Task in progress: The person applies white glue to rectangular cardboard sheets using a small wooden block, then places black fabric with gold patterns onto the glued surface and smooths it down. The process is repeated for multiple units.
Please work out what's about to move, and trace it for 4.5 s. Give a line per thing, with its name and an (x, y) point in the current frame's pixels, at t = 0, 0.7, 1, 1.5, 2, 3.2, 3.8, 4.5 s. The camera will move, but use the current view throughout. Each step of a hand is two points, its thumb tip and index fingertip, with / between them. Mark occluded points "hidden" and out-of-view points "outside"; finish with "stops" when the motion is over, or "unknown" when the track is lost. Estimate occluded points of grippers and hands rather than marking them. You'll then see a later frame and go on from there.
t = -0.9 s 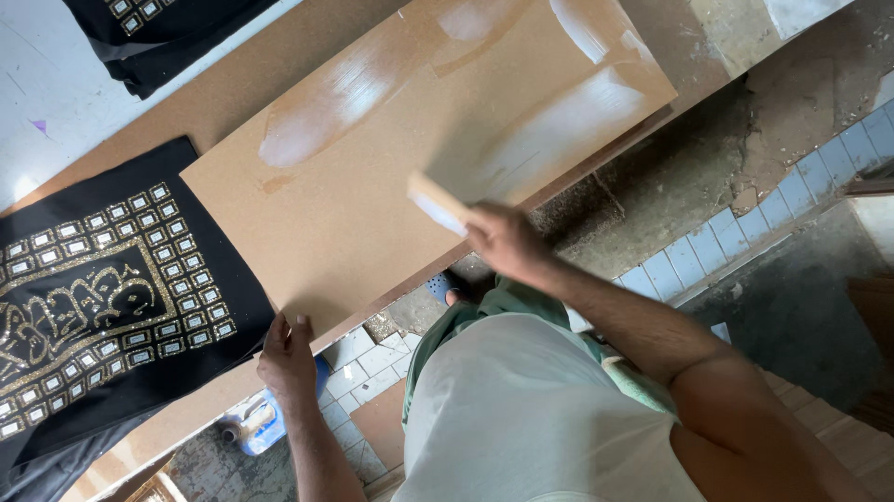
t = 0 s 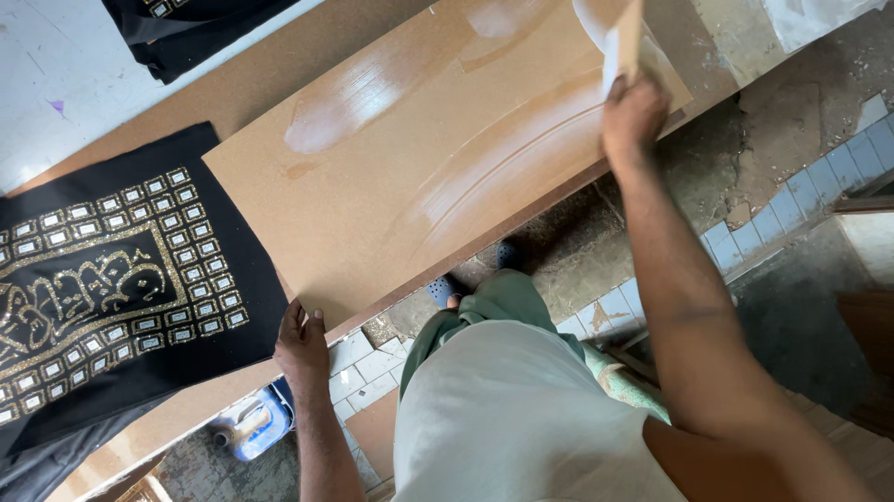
small wooden glue spreader: (624, 47) (524, 77) (508, 45) (458, 76) (374, 298) (378, 327) (325, 303) (317, 346)
left hand: (317, 311)/(301, 298) (316, 312)/(299, 300) (315, 312)/(300, 300) (315, 311)/(299, 299) (316, 314)/(301, 303) (285, 256)/(276, 259) stops
right hand: (621, 78)/(624, 77) (530, 119)/(531, 102) (509, 86)/(505, 88) (483, 116)/(481, 91) (404, 311)/(394, 287) (407, 326)/(384, 322) (350, 311)/(348, 303) (359, 341)/(345, 331)

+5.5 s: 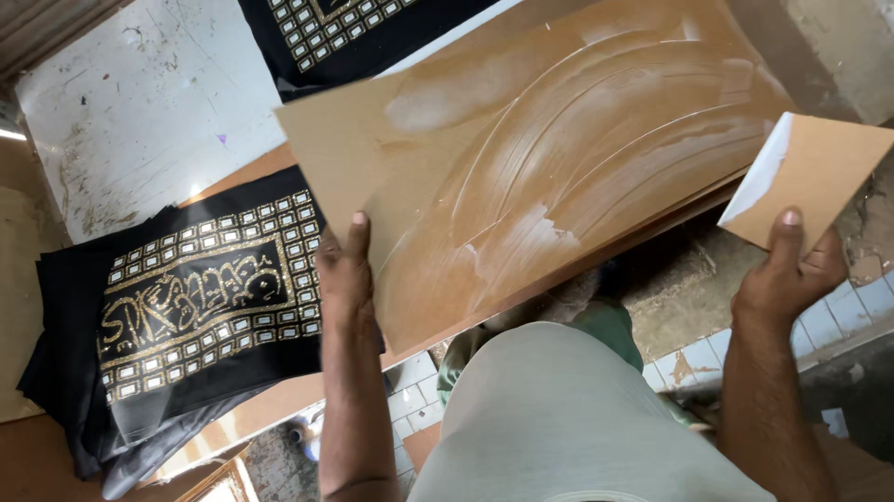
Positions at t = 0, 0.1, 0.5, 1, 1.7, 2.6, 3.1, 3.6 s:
large glue-smeared cardboard sheet: (531, 156) (529, 119) (511, 7) (529, 73) (549, 82) (549, 82) (549, 82) (602, 114)
small wooden glue spreader: (806, 181) (883, 135) outside outside outside (697, 193) (600, 218) (734, 228)
left hand: (360, 213)/(353, 199) (349, 216)/(342, 195) (556, 200)/(549, 193) (621, 233)/(621, 238) (545, 201)/(535, 187) (526, 234)/(503, 196) (510, 229)/(503, 198) (552, 245)/(547, 207)
right hand: (793, 214)/(785, 204) (874, 176)/(873, 160) outside outside outside (728, 225)/(723, 200) (624, 243)/(625, 231) (750, 249)/(746, 234)

